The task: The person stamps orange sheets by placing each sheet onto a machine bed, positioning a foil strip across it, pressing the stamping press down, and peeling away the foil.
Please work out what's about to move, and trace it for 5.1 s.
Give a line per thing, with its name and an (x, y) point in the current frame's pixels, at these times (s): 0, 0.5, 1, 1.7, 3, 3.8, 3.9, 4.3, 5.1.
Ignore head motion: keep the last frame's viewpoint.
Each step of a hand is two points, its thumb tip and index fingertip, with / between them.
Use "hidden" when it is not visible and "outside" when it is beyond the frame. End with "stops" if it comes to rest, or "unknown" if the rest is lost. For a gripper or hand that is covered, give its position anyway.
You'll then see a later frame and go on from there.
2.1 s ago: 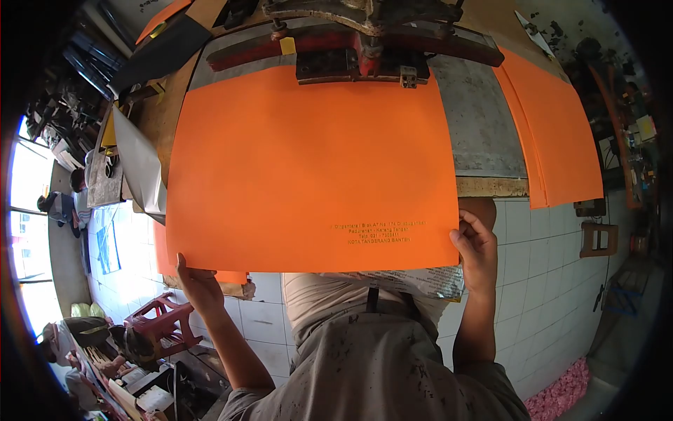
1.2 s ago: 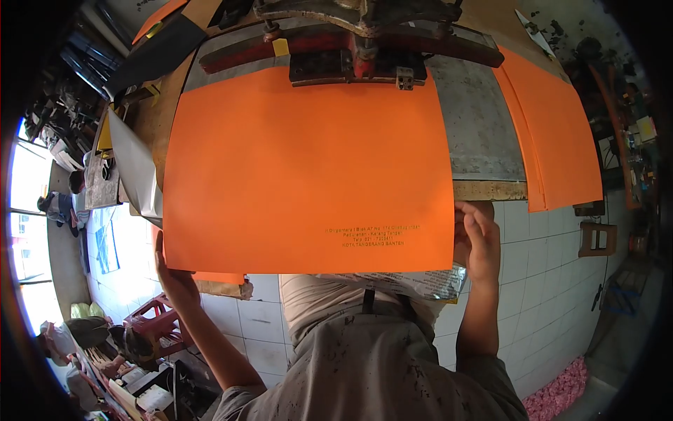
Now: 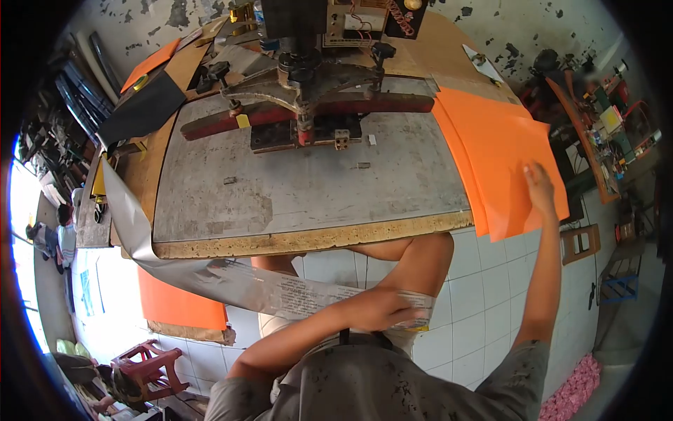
plain orange sheet: (181, 302) (181, 302) (174, 297) (171, 297) (163, 354) (270, 268) (266, 274) (361, 287) (393, 318)
left hand: (415, 316)/(407, 320) (201, 310)/(194, 308) (221, 303)/(209, 296) (188, 296)/(187, 298) (160, 337)/(146, 329) (135, 254)/(125, 230) (135, 262)/(124, 239) (207, 267)/(203, 236) (323, 236)/(318, 223)
right hand: (526, 171)/(535, 161) (515, 164)/(524, 155) (403, 269)/(416, 240) (380, 272)/(396, 247) (191, 280)/(185, 266) (451, 207)/(443, 175) (457, 213)/(449, 176) (534, 269)/(545, 251) (422, 331)/(445, 307)

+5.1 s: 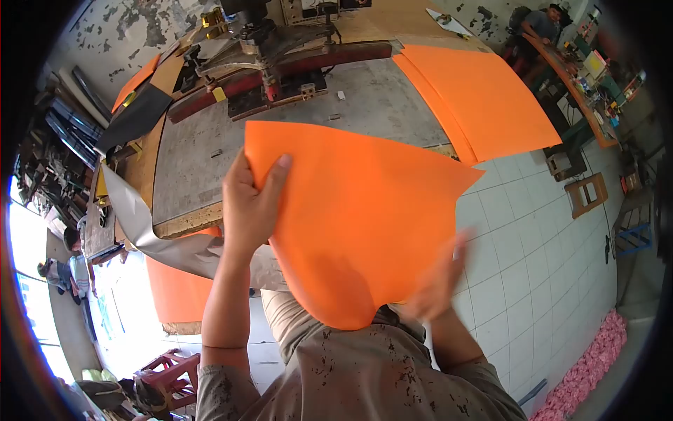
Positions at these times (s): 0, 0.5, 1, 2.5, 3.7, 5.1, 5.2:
plain orange sheet: (357, 216) (348, 210) (377, 185) (382, 221) (351, 191) (338, 220) (325, 216)
left hand: (285, 155)/(283, 150) (294, 137)/(289, 136) (303, 130)/(304, 130) (331, 222)/(344, 185) (276, 179)/(277, 182) (255, 233)/(255, 226) (242, 230)/(243, 225)
right hand: (412, 256)/(429, 221) (493, 226)/(509, 209) (436, 241)/(448, 225) (470, 167)/(476, 170) (317, 217)/(320, 168) (325, 193)/(336, 153) (388, 185)/(406, 152)

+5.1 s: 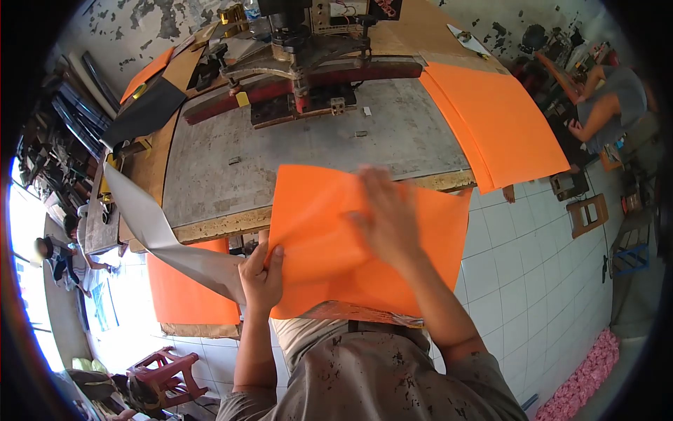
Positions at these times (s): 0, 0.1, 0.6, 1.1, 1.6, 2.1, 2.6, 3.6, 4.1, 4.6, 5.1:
plain orange sheet: (363, 242) (350, 237) (346, 243) (333, 235) (325, 258) (272, 323) (204, 335) (361, 268) (364, 264) (351, 269) (345, 267)
left hand: (276, 249)/(276, 242) (262, 246)/(263, 240) (229, 221)/(235, 216) (222, 217)/(235, 214) (210, 228)/(219, 214) (160, 288)/(155, 259) (95, 227)/(96, 215) (279, 238)/(275, 231) (284, 237)/(284, 227) (266, 234)/(264, 224) (253, 235)/(255, 230)
right hand: (351, 214)/(364, 174) (412, 209)/(431, 178) (435, 223)/(454, 206) (437, 227)/(447, 215) (423, 217)/(443, 199) (361, 249)/(382, 212) (326, 292)/(315, 272) (440, 269)/(445, 272) (415, 282)/(418, 259) (424, 268)/(427, 247) (444, 226)/(445, 217)

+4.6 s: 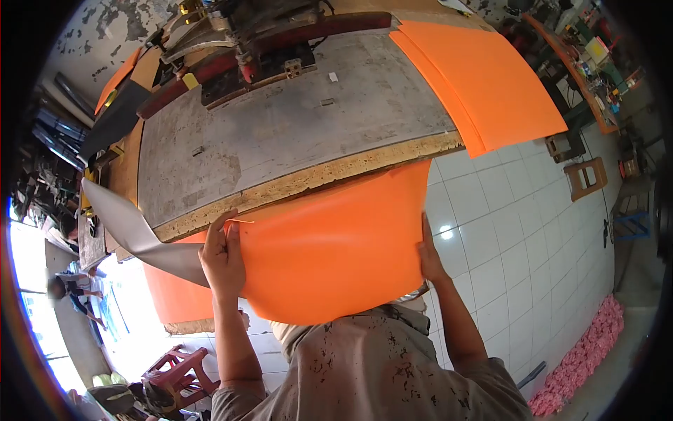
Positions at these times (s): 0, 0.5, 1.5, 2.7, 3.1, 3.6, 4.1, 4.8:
plain orange sheet: (331, 250) (325, 250) (340, 332) (304, 336) (306, 332) (268, 347) (265, 222) (247, 137)
left hand: (232, 225)/(231, 213) (220, 227)/(222, 221) (195, 350)/(199, 347) (193, 362)/(199, 364) (191, 376)/(202, 383) (163, 383)/(161, 386) (143, 276)/(135, 260) (139, 148)/(141, 147)
right hand: (415, 242)/(417, 219) (435, 195)/(435, 184) (534, 290)/(528, 285) (385, 316)/(372, 292) (366, 300)/(352, 275) (409, 334)/(387, 317) (483, 137)/(483, 115) (345, 45)/(338, 38)

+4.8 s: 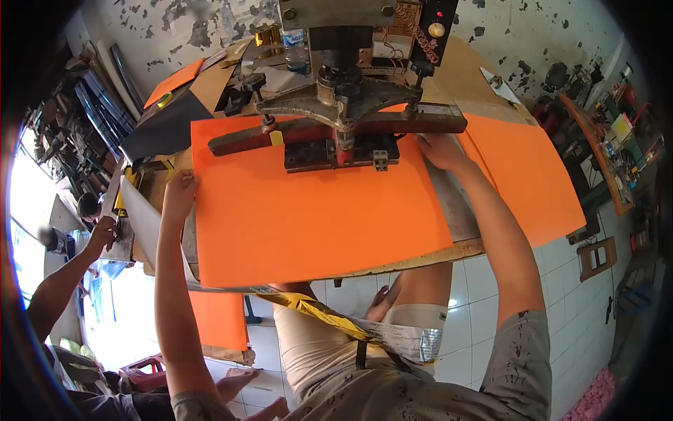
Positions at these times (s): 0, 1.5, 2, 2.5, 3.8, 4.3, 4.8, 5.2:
plain orange sheet: (316, 205) (272, 177) stops
left hand: (197, 177)/(198, 175) (236, 219)/(229, 194) (249, 228)/(239, 200) (250, 227)/(240, 200) (255, 230)/(247, 201) stops
right hand: (418, 136)/(413, 127) (407, 203)/(407, 175) (402, 213)/(406, 180) stops

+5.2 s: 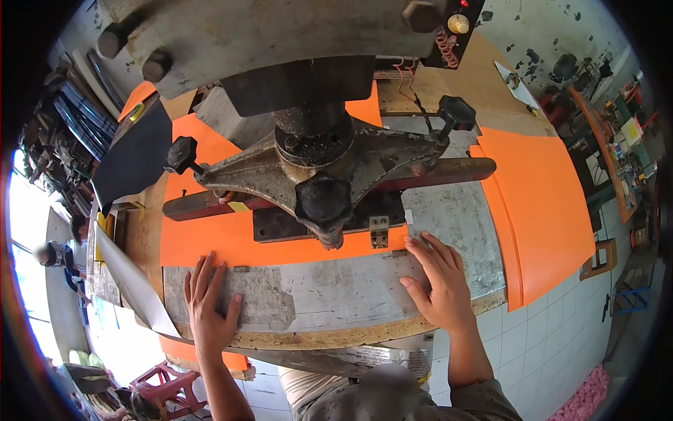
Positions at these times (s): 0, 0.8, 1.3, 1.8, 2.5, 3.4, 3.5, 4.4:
gold and silver foil strip: (310, 360) (264, 386) (259, 372) (274, 404) (304, 402) (306, 272) (306, 266) (299, 237)
left hand: (235, 297)/(222, 266) (172, 357)/(166, 349) (222, 370)/(208, 357) (206, 402)/(168, 388) (192, 379)/(170, 357) (199, 283)/(189, 252) (199, 278)/(190, 246) (203, 247)/(192, 214)
right hand: (404, 280)/(412, 243) (359, 391)/(365, 370) (361, 414)/(361, 398) outside/(396, 416) (476, 403)/(475, 399) (517, 233)/(522, 235) (514, 221)/(520, 223) (500, 177)/(511, 178)

